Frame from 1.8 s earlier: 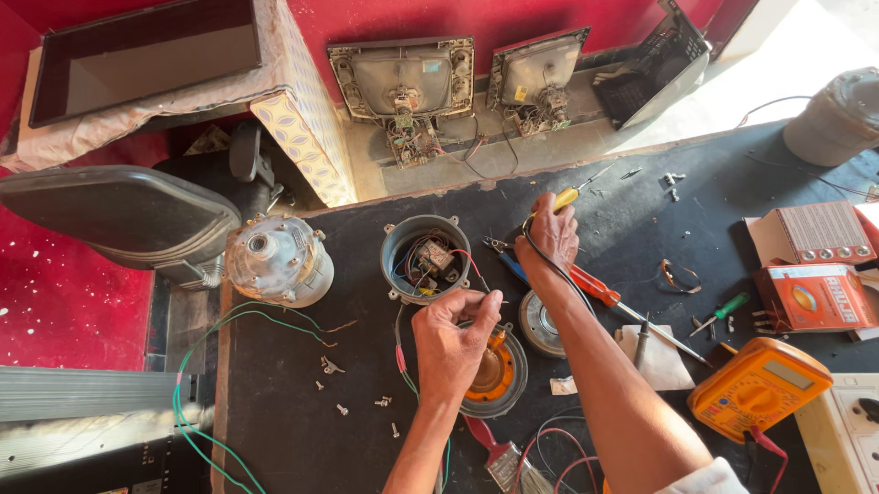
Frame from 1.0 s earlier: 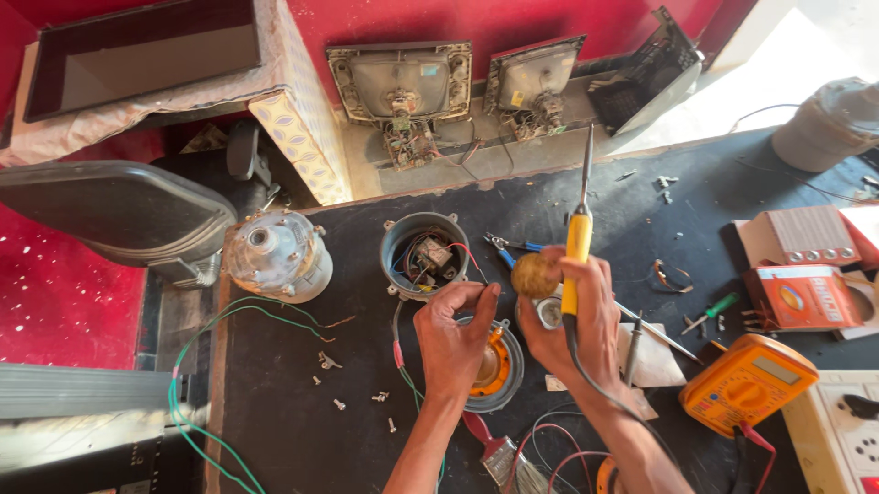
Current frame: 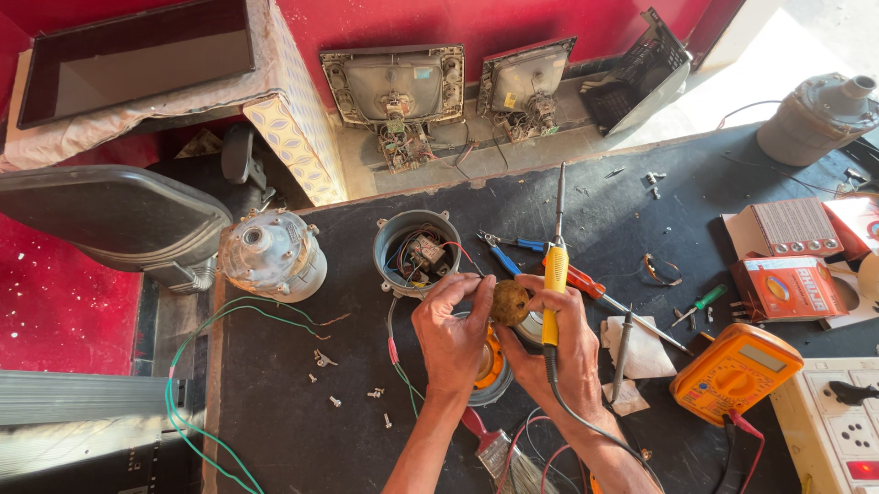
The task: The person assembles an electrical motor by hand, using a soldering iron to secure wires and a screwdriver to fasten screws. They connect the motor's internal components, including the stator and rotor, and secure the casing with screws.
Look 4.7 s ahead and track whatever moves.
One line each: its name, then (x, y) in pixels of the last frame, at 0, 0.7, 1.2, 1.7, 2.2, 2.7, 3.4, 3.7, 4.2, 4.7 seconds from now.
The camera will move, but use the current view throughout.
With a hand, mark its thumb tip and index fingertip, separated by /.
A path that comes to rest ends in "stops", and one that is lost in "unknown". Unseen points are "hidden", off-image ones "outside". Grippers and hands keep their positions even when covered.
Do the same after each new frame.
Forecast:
yellow-handled soldering iron: (555, 272) (593, 264) (648, 224) (631, 226) (709, 279) (686, 448) (684, 460) (681, 447) (671, 433) (667, 431)
small round flux tin: (508, 303) (546, 288) (616, 253) (602, 252) stops
thin red lead wire: (467, 255) (467, 253) (488, 264) (489, 264) (490, 263) (495, 264) stops
left hand: (491, 281)/(486, 281) (486, 283)/(478, 285) (497, 304)/(491, 303) stops
right hand: (495, 327)/(537, 299) (531, 306)/(573, 287) (608, 266)/(628, 240) (600, 267)/(615, 238) (687, 291)/(704, 265) outside/(701, 436) (716, 492)/(699, 444) (712, 467)/(698, 433) (693, 445)/(688, 418) (693, 443)/(686, 417)

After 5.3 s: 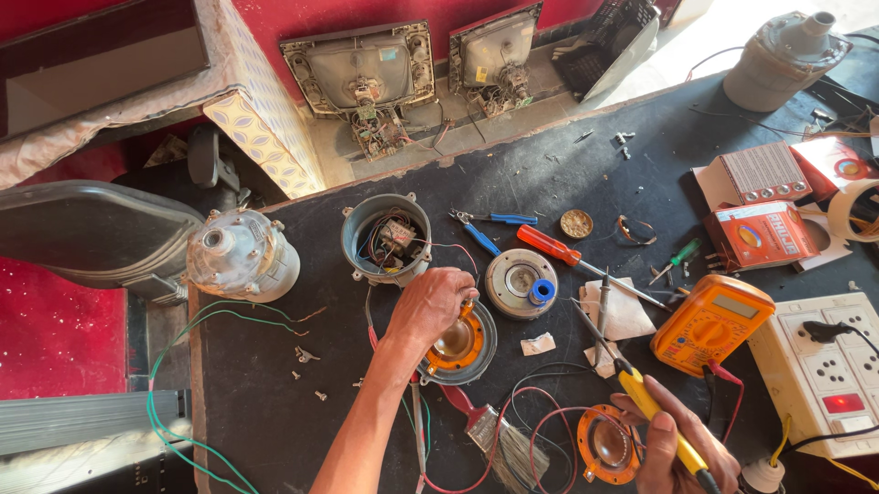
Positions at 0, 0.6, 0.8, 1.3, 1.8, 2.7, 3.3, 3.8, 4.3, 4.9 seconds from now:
yellow-handled soldering iron: (639, 394) (581, 405) (553, 400) (538, 389) stops
right hand: (664, 404)/(658, 379) (593, 415)/(588, 392) (559, 408)/(559, 380) (536, 403)/(531, 369) stops

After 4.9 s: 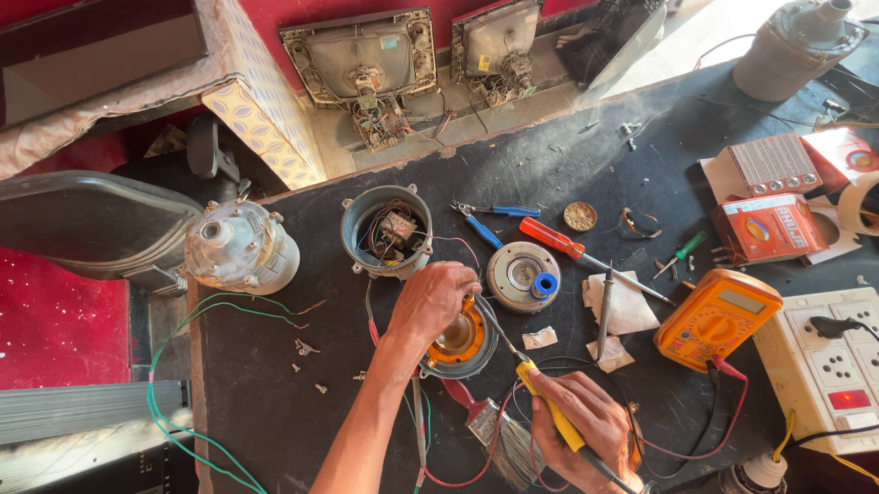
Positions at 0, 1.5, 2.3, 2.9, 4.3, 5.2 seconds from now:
yellow-handled soldering iron: (537, 386) (533, 386) (542, 394) (606, 375) (607, 203) (603, 207)
small blue solder spool: (544, 284) (544, 284) (544, 284) (544, 284) (544, 284) (560, 328)
thin red lead wire: (468, 244) (467, 245) (466, 245) (466, 246) (450, 256) (447, 259)
left hand: (478, 285)/(471, 286) (478, 286)/(472, 286) (477, 288)/(470, 286) (478, 287)/(470, 287) (465, 301)/(459, 306) (386, 418)/(377, 393)
right hand: (537, 396)/(533, 368) (534, 395)/(530, 367) (544, 402)/(542, 372) (616, 377)/(616, 353) (623, 196)/(596, 195) (553, 325)/(552, 308)

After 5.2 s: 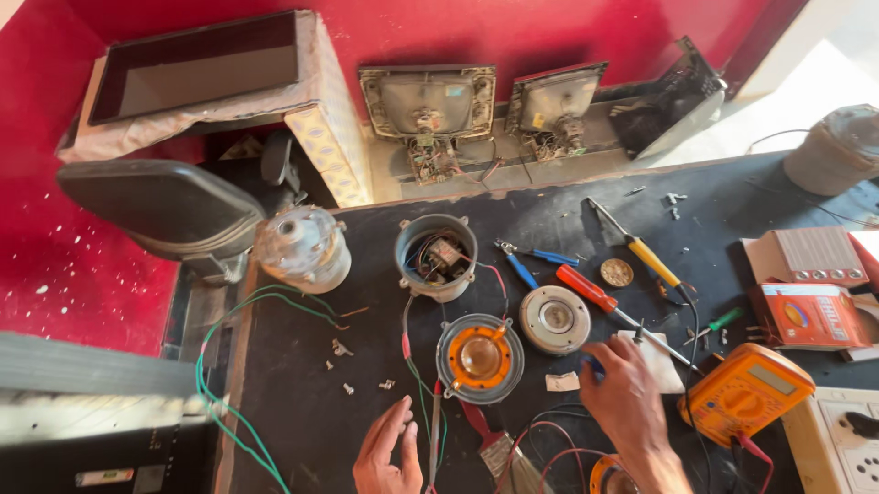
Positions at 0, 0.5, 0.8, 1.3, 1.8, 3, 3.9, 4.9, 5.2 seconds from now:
small blue solder spool: (593, 366) (600, 377) stops
left hand: (408, 424)/(404, 397) (467, 405)/(432, 370) (471, 402)/(440, 362) (457, 387)/(436, 343) (451, 372)/(437, 336) (440, 335)/(440, 327) (446, 369)/(443, 354) (442, 359)/(438, 349) (446, 362)/(438, 353)
right hand: (583, 364)/(585, 348) (529, 380)/(540, 327) (508, 361)/(517, 323) (518, 364)/(525, 331) (514, 369)/(522, 338) (443, 321)/(444, 320) stops

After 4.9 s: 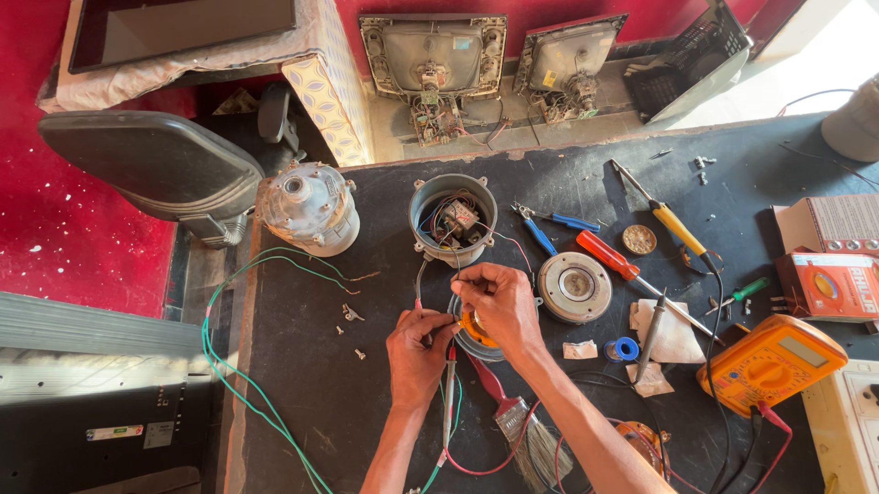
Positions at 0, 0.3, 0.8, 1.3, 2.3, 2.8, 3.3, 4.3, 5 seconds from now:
thin black lead wire: (457, 266) (456, 267) (458, 267) (458, 265) (445, 277) stops
left hand: (456, 326)/(452, 316) (460, 330)/(452, 320) (450, 331)/(448, 308) (453, 321)/(453, 312) (450, 312)/(447, 312) (444, 309)/(445, 311) (440, 311)/(444, 304) (444, 326)/(437, 303) (443, 333)/(436, 314)
right hand: (454, 285)/(455, 285) (453, 286)/(455, 287) (457, 281)/(457, 280) (454, 282)/(456, 281) (464, 292)/(449, 273) (458, 330)/(458, 313) (460, 325)/(458, 301) (461, 323)/(457, 294) (459, 325)/(454, 302)

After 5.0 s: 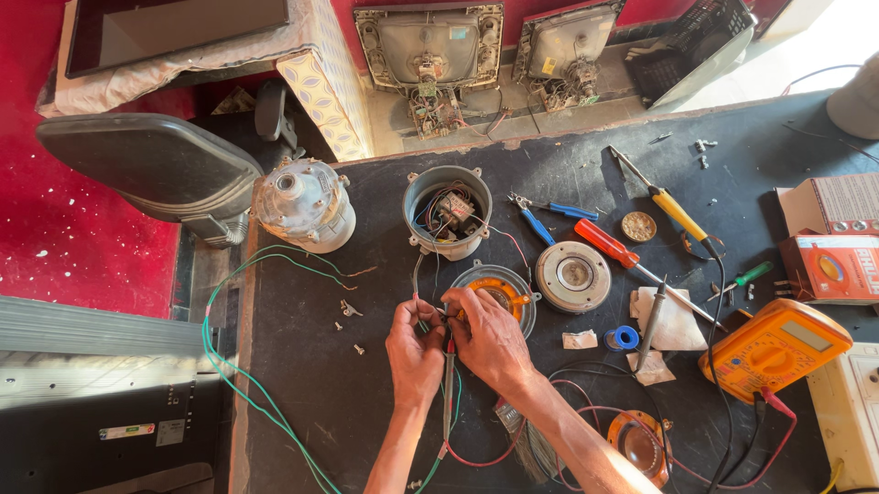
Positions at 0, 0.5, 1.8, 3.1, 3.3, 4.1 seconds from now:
left hand: (440, 328)/(433, 309) (440, 330)/(432, 311) (380, 376)/(367, 363) (444, 302)/(440, 300) (444, 302)/(440, 300) (482, 287)/(489, 266)
right hand: (455, 320)/(449, 297) (456, 322)/(449, 296) (455, 321)/(449, 284) (448, 321)/(453, 312) (449, 322)/(451, 311) (545, 268)/(543, 262)

